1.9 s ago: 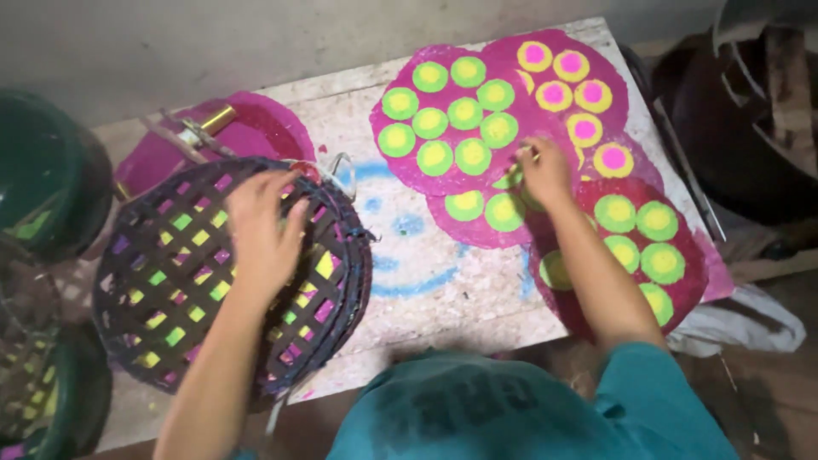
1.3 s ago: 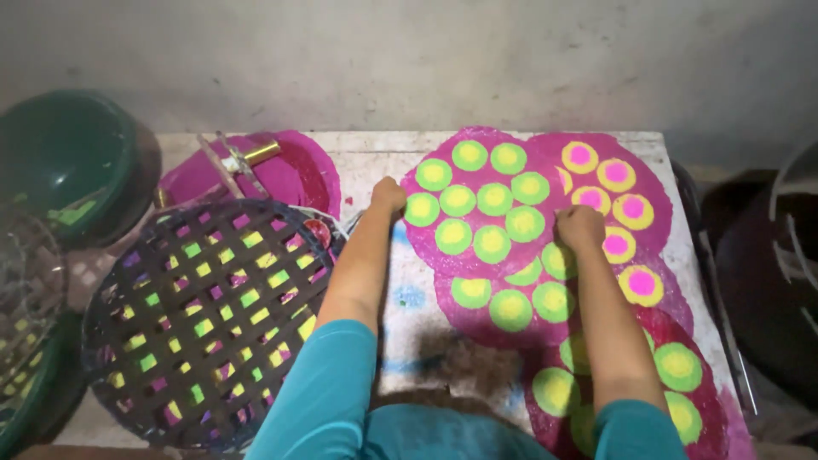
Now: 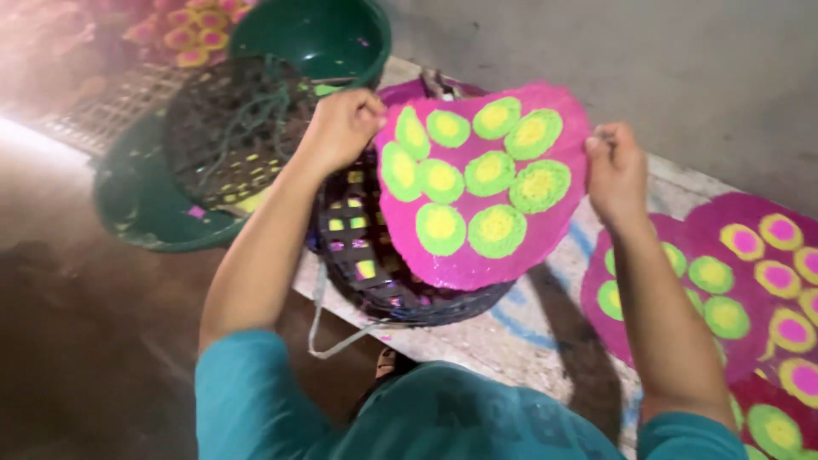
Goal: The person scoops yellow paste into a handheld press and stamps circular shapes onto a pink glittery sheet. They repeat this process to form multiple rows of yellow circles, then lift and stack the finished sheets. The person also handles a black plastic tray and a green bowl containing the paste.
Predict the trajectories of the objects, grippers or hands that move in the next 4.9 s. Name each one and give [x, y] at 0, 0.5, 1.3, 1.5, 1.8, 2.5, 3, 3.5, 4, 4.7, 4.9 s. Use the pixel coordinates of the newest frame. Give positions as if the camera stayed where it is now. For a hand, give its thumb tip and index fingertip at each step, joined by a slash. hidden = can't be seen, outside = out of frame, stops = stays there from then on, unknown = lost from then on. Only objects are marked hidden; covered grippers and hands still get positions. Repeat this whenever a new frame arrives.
pink sheet with ten green-yellow circles: [481, 181] [336, 183] stops
dark woven tray with green string: [240, 132] [240, 132] [240, 132] [240, 132] [240, 132] [240, 132] [240, 132] [220, 79] [419, 206] [394, 202] [409, 223]
small blue cup: hidden hidden [242, 225] [266, 229] [301, 230] [295, 126] [295, 126] [295, 126] hidden hidden hidden
small blue cup: hidden hidden [248, 227] [288, 236] [313, 234] [352, 114] [472, 188] [472, 188] hidden hidden hidden
small dark blue cup: hidden hidden [273, 233] [310, 248] [318, 249] [325, 254] [325, 254] [325, 254] hidden hidden hidden
left hand: [380, 121]/[377, 116] [269, 201]/[263, 187] [289, 258]/[270, 210] [328, 279]/[306, 202] [342, 282]/[305, 203] [328, 286]/[298, 233] [164, 164]/[165, 171] [147, 140]/[136, 123] [318, 213]/[321, 194] [289, 213]/[285, 197] [296, 206]/[285, 185]
right hand: [593, 141]/[594, 141] [524, 189]/[530, 182] [495, 256]/[496, 244] [380, 251]/[374, 225] [365, 231]/[359, 221] [402, 122]/[403, 111] [547, 193]/[554, 185] [544, 209]/[550, 197] [505, 256]/[527, 225] [481, 255]/[510, 227] [540, 263]/[556, 243]

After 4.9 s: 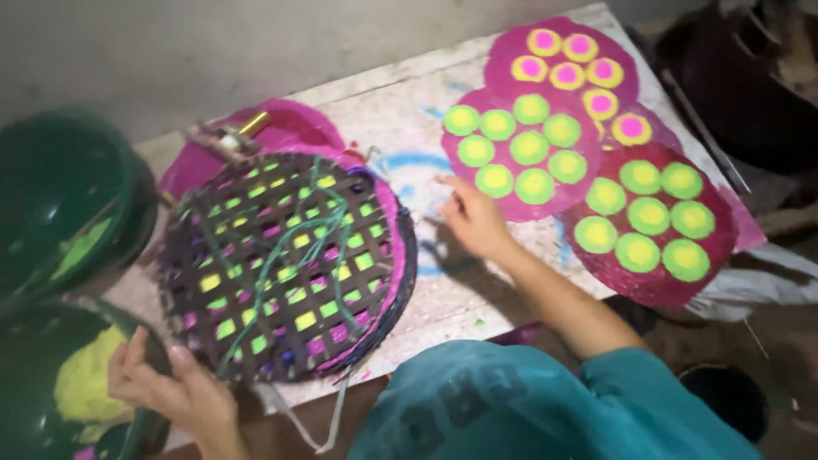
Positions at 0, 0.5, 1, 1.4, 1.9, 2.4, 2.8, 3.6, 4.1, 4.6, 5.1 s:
pink sheet with nine green-yellow circles: [521, 151] [547, 148] [543, 156] [563, 138] [363, 124] [311, 231] [305, 239] stops
dark red sheet with green-yellow circles: [649, 221] [649, 221] [649, 221] [649, 221] [649, 221] [649, 221] [649, 221] [681, 210] [713, 223] [544, 114] [341, 231]
left hand: [188, 342]/[157, 330] [491, 148]/[487, 141] [479, 136]/[466, 142] [488, 97]/[485, 97] [193, 117]/[186, 113] [185, 286]/[170, 287] [342, 301]/[326, 280] [599, 204]/[590, 195] [673, 183]/[662, 172] [411, 120]/[401, 125] [244, 305]/[236, 306]
right hand: [446, 205]/[446, 179] [627, 145]/[635, 151] [621, 144]/[626, 144] [637, 90]/[636, 89] [436, 23]/[437, 9] [384, 153]/[384, 151] [485, 166]/[486, 155] [768, 229]/[785, 232] [809, 209]/[804, 213] [655, 23]/[654, 25] [399, 136]/[405, 143]

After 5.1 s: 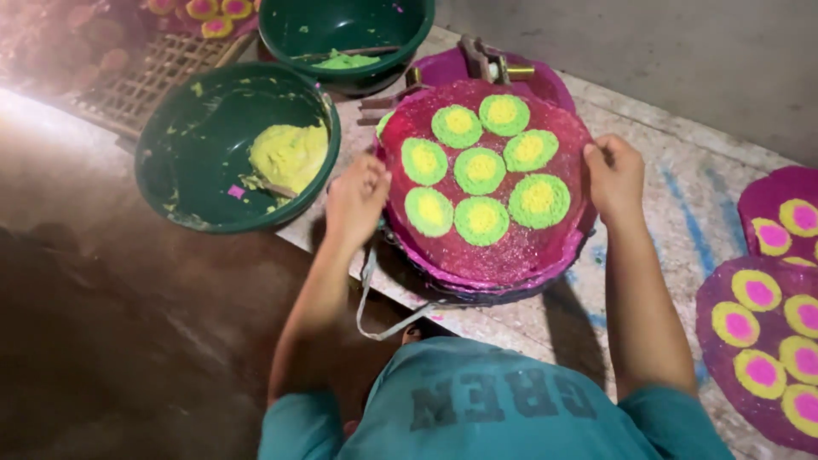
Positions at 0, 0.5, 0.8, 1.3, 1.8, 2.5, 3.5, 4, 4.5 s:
pink sheet with nine green-yellow circles: [479, 281] [479, 281] [479, 281] [479, 281] [479, 281] [596, 228] outside hidden outside
dark red sheet with green-yellow circles: [486, 179] [485, 176] [485, 176] [485, 176] [485, 176] [481, 196] outside outside outside
stack of dark woven trays with string handles: [486, 294] [486, 294] [486, 294] [486, 294] [486, 294] [474, 301] outside hidden outside
left hand: [386, 172]/[381, 169] [377, 306]/[378, 299] [337, 277]/[352, 264] [320, 281]/[319, 271] [300, 283]/[297, 260] [334, 245]/[342, 216] outside/[796, 295] unknown
right hand: [587, 145]/[587, 154] [619, 198]/[599, 222] [610, 160]/[591, 172] [612, 148]/[604, 152] [578, 149]/[599, 171] [643, 57]/[647, 44] outside unknown

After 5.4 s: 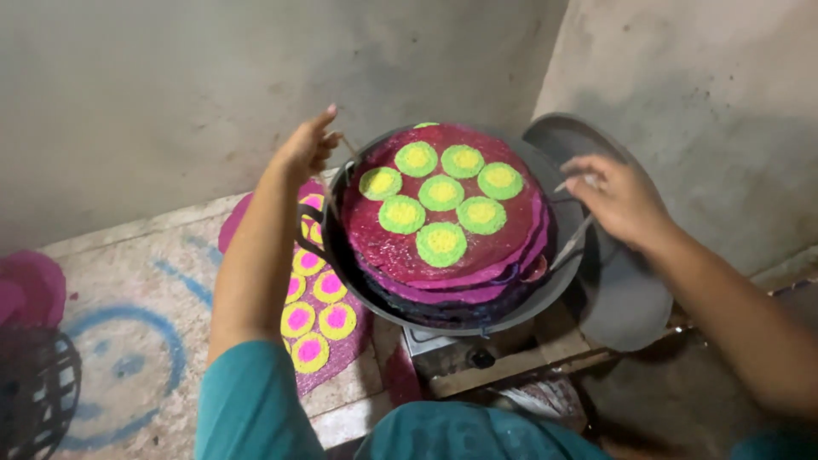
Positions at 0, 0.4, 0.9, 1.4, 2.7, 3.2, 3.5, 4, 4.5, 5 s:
stack of dark woven trays with string handles: [447, 307] [530, 190] [530, 190] [530, 190] hidden hidden hidden hidden hidden hidden
large metal lid with red handle: [611, 249] [611, 249] [620, 216] [608, 167] [483, 221] [455, 233] [455, 233] hidden hidden hidden
left hand: [331, 111]/[336, 139] [234, 168]/[229, 162] [201, 317]/[195, 310] [309, 310]/[293, 295] [402, 296]/[365, 288] [362, 317]/[357, 299] [250, 418]/[265, 359] outside outside outside
right hand: [570, 185]/[566, 172] [735, 173]/[730, 165] [654, 118]/[655, 122] [580, 92]/[592, 100] [444, 151]/[466, 151] [472, 170]/[474, 131] [407, 356]/[396, 343] outside outside outside

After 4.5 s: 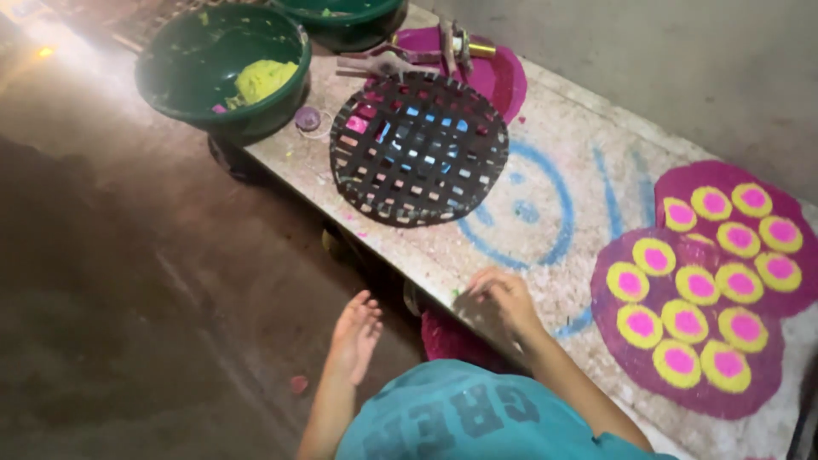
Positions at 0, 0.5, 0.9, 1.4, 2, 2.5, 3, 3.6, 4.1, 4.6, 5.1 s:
black lattice tray: [418, 149] [418, 149] [474, 177] [453, 203] [420, 173] stops
wooden hand press with brass cylinder: [387, 63] [387, 63] [387, 63] [387, 63] [394, 87] [385, 108] [349, 123] [324, 112] [325, 101] [335, 106] [328, 98]
wooden hand press with brass cylinder: [455, 49] [455, 49] [455, 49] [455, 49] [455, 49] [438, 57] [524, 97] [504, 77] stops
bunch of plain pink round sheets: [460, 66] [460, 66] [460, 66] [460, 66] [460, 66] [460, 66] [460, 66] [434, 93] [440, 112] [435, 11] [444, 78]
left hand: [360, 309]/[366, 294] [312, 170]/[316, 168] [379, 145]/[383, 142] [389, 165]/[397, 163] [362, 81]/[353, 37] [361, 99]/[351, 80] [333, 111]/[330, 92] [306, 100]/[305, 78] [308, 95]/[308, 70] [317, 107]/[318, 89] [314, 106]/[313, 84]
right hand: [484, 281]/[475, 287] [463, 197]/[456, 197] [471, 231]/[480, 218] [447, 254]/[449, 245] [462, 127]/[477, 114] [434, 73]/[453, 65] [518, 133]/[544, 125] [401, 88]/[408, 93] [468, 98]/[503, 90] outside [532, 56]/[561, 26]

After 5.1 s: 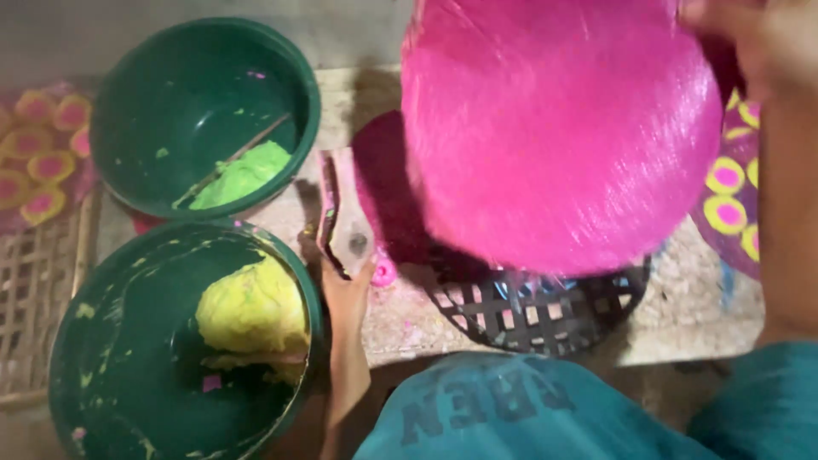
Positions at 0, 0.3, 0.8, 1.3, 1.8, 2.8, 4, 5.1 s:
wooden hand press with brass cylinder: [343, 227] [346, 224] [360, 247] [356, 232] [351, 217] [330, 216] stops
wooden hand press with brass cylinder: [542, 73] [542, 73] [542, 73] [542, 73] [542, 73] [542, 73] [568, 89] [553, 261]
bunch of plain pink round sheets: [556, 134] [532, 238] [520, 234] stops
plain dark pink glittery sheet: [390, 185] [390, 185] [392, 162] [389, 162] [403, 83] [526, 226] [518, 227] [518, 227]
left hand: [371, 259]/[337, 234] [374, 257]/[337, 233] [384, 285]/[346, 252] [379, 263]/[339, 245] [376, 252]/[325, 244] [444, 260]/[423, 248] [362, 324]/[355, 316] [422, 237]/[463, 202]
right hand: [685, 55]/outside [601, 212]/[623, 183] [443, 123]/[440, 111] [431, 104]/[434, 96] [471, 39]/[467, 31] [607, 227]/[624, 212] [580, 128]/[587, 128] [599, 274]/[580, 302]

